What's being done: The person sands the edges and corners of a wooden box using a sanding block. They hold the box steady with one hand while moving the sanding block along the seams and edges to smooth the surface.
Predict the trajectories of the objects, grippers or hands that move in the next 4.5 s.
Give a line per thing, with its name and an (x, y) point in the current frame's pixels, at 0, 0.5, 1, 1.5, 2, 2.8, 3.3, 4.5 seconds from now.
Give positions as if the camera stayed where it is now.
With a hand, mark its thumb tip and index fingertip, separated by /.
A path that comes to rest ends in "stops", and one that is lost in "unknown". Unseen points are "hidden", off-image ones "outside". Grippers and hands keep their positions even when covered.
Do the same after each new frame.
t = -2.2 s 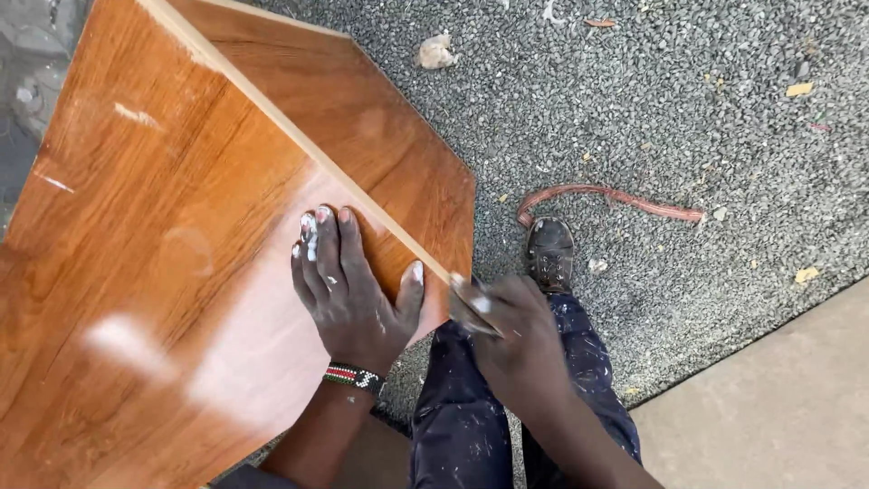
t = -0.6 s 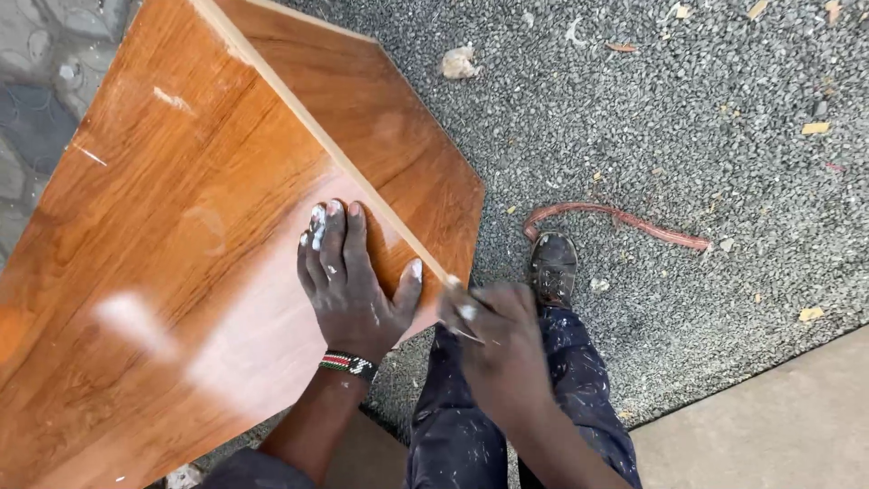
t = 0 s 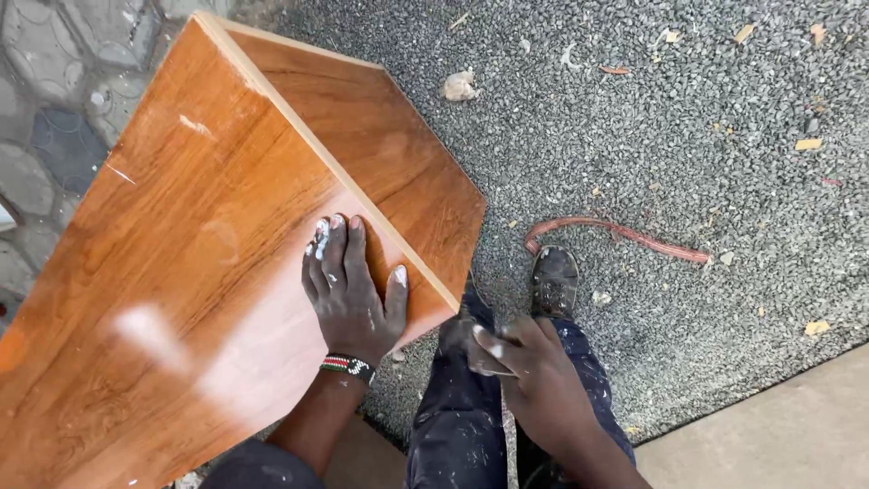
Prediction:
folded dark sandpaper: (486, 355) (564, 328) (541, 328) (446, 282) (375, 205) (338, 159) (312, 129) (298, 120)
left hand: (402, 265)/(355, 220) (494, 348)/(485, 311) (423, 254)/(421, 246) (335, 189)/(314, 152) (264, 112)/(216, 76) (262, 109)/(219, 74) (259, 109)/(219, 75) (182, 12)/(181, 9)
right hand: (499, 358)/(481, 337) (545, 342)/(556, 296) (520, 347)/(554, 302) (437, 299)/(439, 252) (363, 214)/(351, 193) (327, 165)/(326, 145) (301, 140)/(311, 122) (285, 134)/(292, 102)

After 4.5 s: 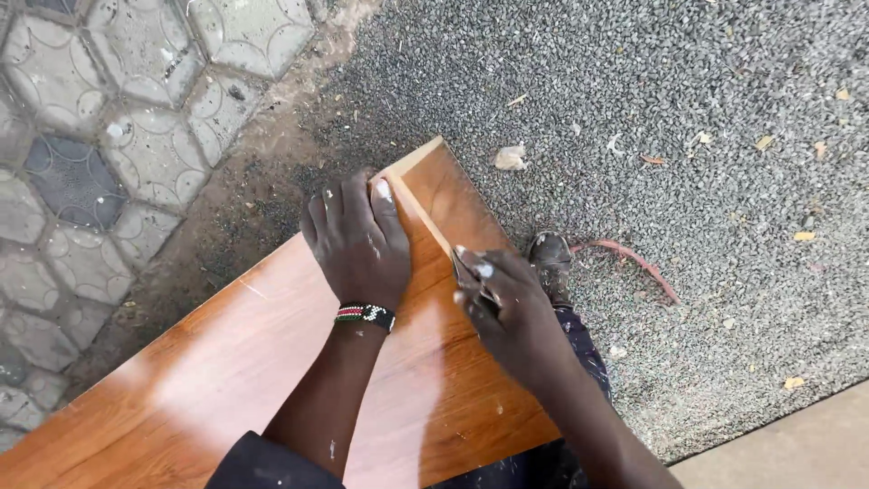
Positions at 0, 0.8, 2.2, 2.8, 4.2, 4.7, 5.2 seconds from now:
folded dark sandpaper: (472, 283) (427, 231) (445, 256) (404, 210) (410, 229) (414, 213) (426, 227)
right hand: (464, 298)/(462, 261) (437, 238)/(415, 205) (441, 258)/(424, 218) (425, 225)/(408, 197) (423, 232)/(404, 199) (423, 215)/(404, 202) (426, 221)/(408, 213)

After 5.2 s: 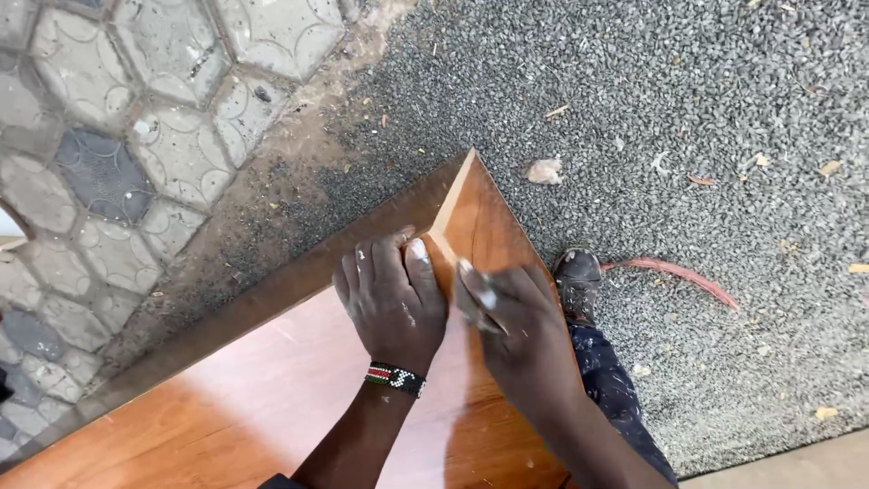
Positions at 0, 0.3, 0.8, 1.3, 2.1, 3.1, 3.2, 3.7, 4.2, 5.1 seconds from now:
folded dark sandpaper: (474, 302) (471, 288) (446, 263) (474, 307) (437, 255) (597, 335) (618, 336) (609, 353) (503, 343) (479, 290)
left hand: (418, 244)/(414, 238) (417, 246)/(413, 238) (411, 246)/(412, 233) (408, 248)/(412, 232) (413, 243)/(411, 243) (443, 277)/(467, 259) (473, 310)/(494, 300) (465, 269)/(474, 263) (393, 232)/(385, 221) (431, 241)/(433, 216)
right hand: (474, 295)/(455, 284) (470, 291)/(453, 268) (475, 286)/(448, 267) (477, 298)/(459, 263) (452, 277)/(444, 267) (571, 364)/(595, 307) (588, 360)/(623, 301) (579, 379)/(610, 309) (492, 367)/(493, 299) (461, 307)/(448, 266)

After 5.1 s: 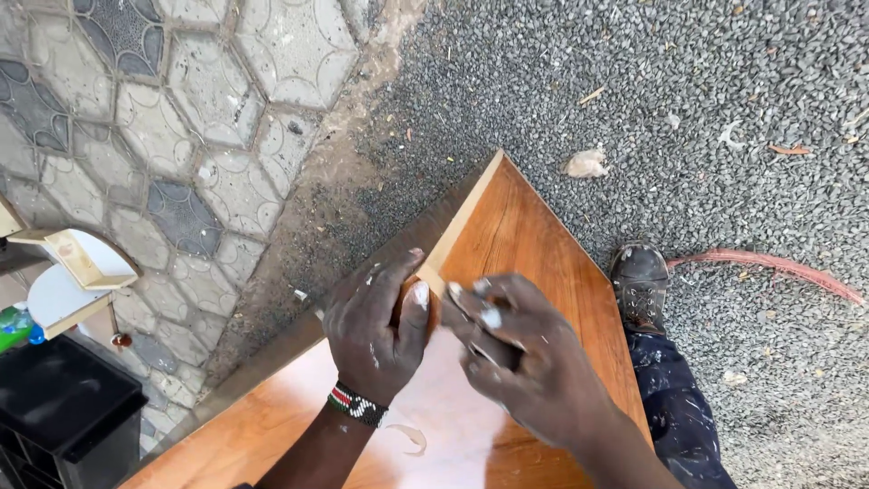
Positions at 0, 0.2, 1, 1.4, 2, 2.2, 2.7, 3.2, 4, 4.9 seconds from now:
folded dark sandpaper: (478, 330) (463, 317) (479, 328) (451, 305) (435, 298) (469, 334) (518, 374) (639, 354) (535, 403) (520, 379)
left hand: (416, 284)/(419, 253) (414, 285)/(418, 254) (413, 284)/(417, 252) (405, 283)/(419, 254) (406, 285)/(418, 252) (400, 282)/(414, 251) (402, 282)/(408, 245) (545, 408)/(549, 390) (453, 325)/(401, 267) (453, 323)/(403, 265)
right hand: (459, 351)/(442, 306) (452, 345)/(441, 296) (458, 354)/(449, 302) (442, 340)/(434, 290) (428, 332)/(415, 289) (449, 359)/(435, 317) (504, 405)/(490, 363) (614, 376)/(634, 301) (515, 422)/(506, 369) (515, 409)/(502, 373)

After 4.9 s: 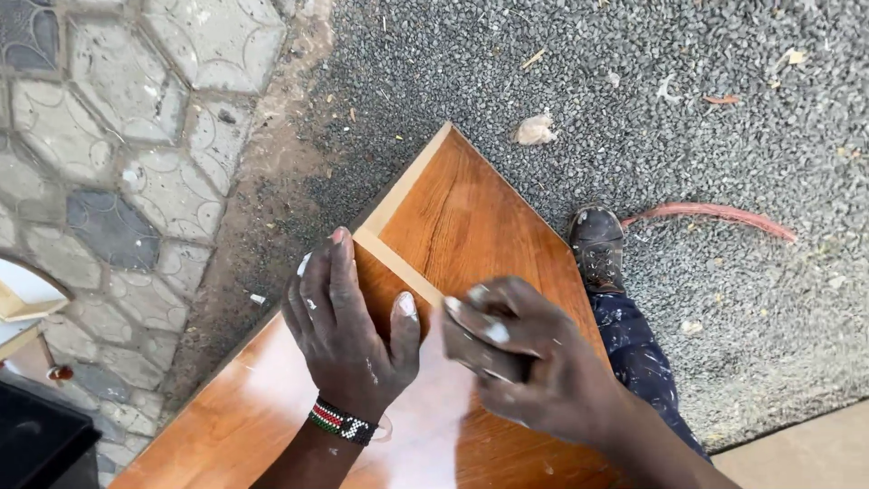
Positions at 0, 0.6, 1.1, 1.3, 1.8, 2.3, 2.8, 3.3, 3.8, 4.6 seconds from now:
folded dark sandpaper: (479, 346) (457, 323) (490, 348) (440, 309) (479, 341) (479, 344) (414, 286) (473, 338) (487, 345) (458, 321)
left hand: (402, 293)/(340, 236) (401, 293)/(339, 237) (402, 297)/(339, 238) (393, 295)/(338, 238) (385, 295)/(339, 237) (386, 293)/(337, 237) (389, 294)/(341, 236) (389, 289)/(337, 232) stops
right hand: (476, 378)/(460, 342) (462, 357)/(448, 324) (474, 374)/(459, 337) (435, 341)/(426, 295) (463, 366)/(439, 326) (467, 364)/(453, 344) (404, 324)/(389, 284) (460, 368)/(454, 314) (476, 379)/(465, 341) (458, 355)/(449, 332)

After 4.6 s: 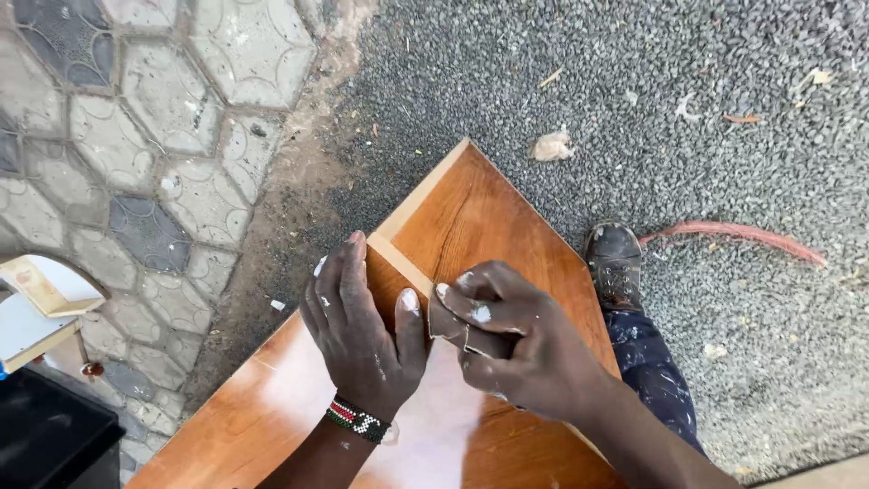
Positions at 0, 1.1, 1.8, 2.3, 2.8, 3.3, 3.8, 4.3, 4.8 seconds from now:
folded dark sandpaper: (466, 327) (555, 415) (504, 375) (540, 392) (509, 366) (486, 350) (553, 403) (536, 390) (630, 431)
left hand: (403, 291)/(355, 240) (494, 381)/(455, 401) (487, 389)/(435, 391) (509, 397)/(448, 392) (503, 387)/(446, 389) (498, 378)/(456, 373) (519, 408)/(435, 397) (492, 379)/(433, 399) outside/(620, 470)
right hand: (465, 361)/(457, 337) (542, 453)/(535, 373) (509, 416)/(492, 364) (535, 430)/(514, 380) (513, 408)/(491, 364) (500, 387)/(490, 365) (547, 431)/(519, 383) (531, 416)/(537, 378) (610, 465)/(598, 382)

